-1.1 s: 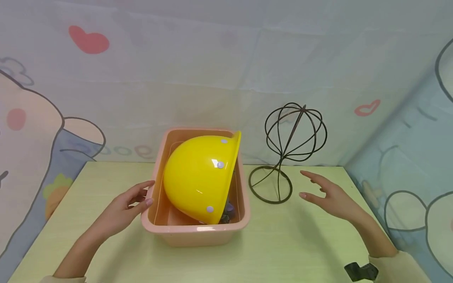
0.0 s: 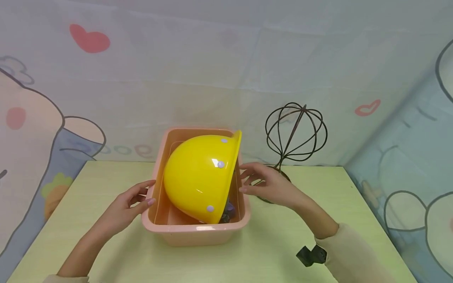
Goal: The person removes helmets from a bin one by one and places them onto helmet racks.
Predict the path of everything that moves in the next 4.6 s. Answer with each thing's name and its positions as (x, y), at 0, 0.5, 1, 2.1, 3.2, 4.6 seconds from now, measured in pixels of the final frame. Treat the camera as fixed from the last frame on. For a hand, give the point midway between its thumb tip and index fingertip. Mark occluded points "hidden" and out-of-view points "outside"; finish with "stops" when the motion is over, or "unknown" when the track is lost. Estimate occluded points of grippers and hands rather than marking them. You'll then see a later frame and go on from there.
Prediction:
right hand: (237, 177) (227, 177) (226, 175) (223, 176) (231, 174) (236, 170)

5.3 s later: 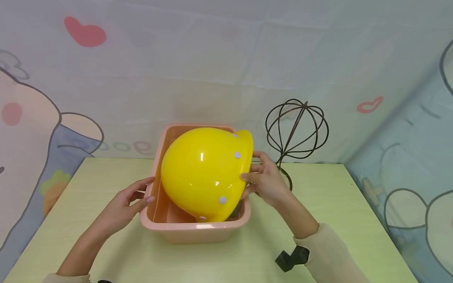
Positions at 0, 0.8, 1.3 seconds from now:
yellow hard hat: (207, 173) (207, 171) (214, 161)
right hand: (240, 163) (241, 164) (251, 155)

